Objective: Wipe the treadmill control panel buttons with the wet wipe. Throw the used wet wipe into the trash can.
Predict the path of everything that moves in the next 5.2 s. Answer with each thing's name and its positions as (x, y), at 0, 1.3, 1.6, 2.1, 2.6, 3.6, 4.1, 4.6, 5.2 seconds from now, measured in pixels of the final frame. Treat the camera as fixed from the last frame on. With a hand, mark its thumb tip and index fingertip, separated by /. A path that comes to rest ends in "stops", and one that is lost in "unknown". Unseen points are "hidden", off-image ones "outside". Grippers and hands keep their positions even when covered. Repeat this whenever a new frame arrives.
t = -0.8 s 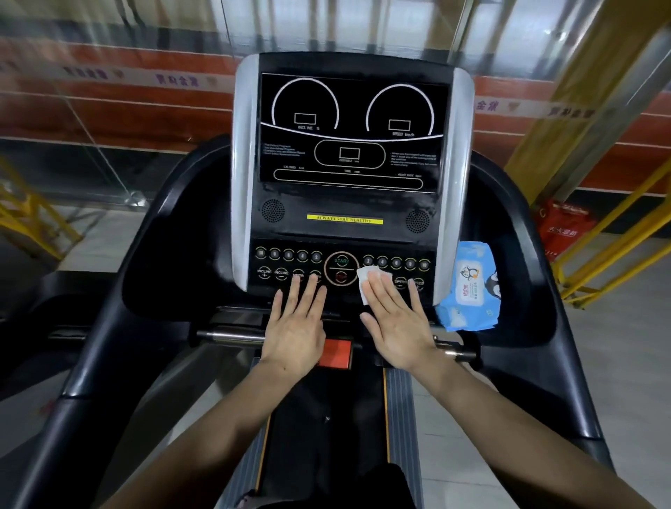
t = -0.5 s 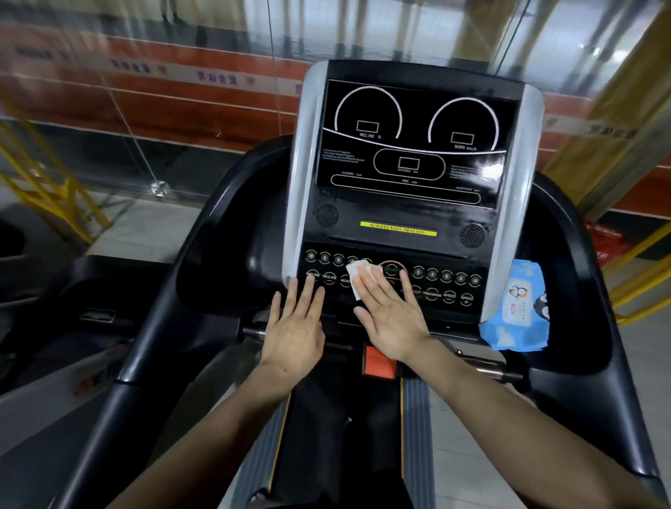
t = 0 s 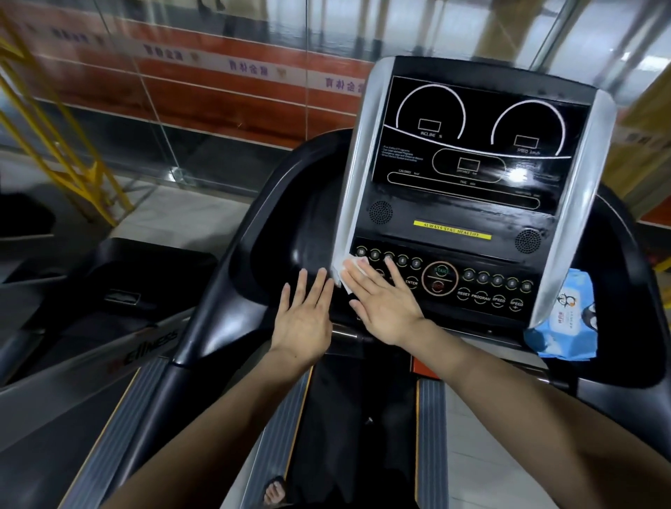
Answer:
white wet wipe: (352, 270) (514, 318) (506, 317) (492, 342) (248, 486) hidden hidden outside outside
left hand: (324, 313)/(326, 275) (466, 335)/(471, 297) (473, 344)/(477, 306) (441, 356)/(438, 317) outside/(196, 472) unknown
right hand: (354, 300)/(347, 270) (537, 349)/(520, 316) (532, 362)/(516, 329) (498, 353)/(493, 344) (265, 492)/(253, 472) unknown

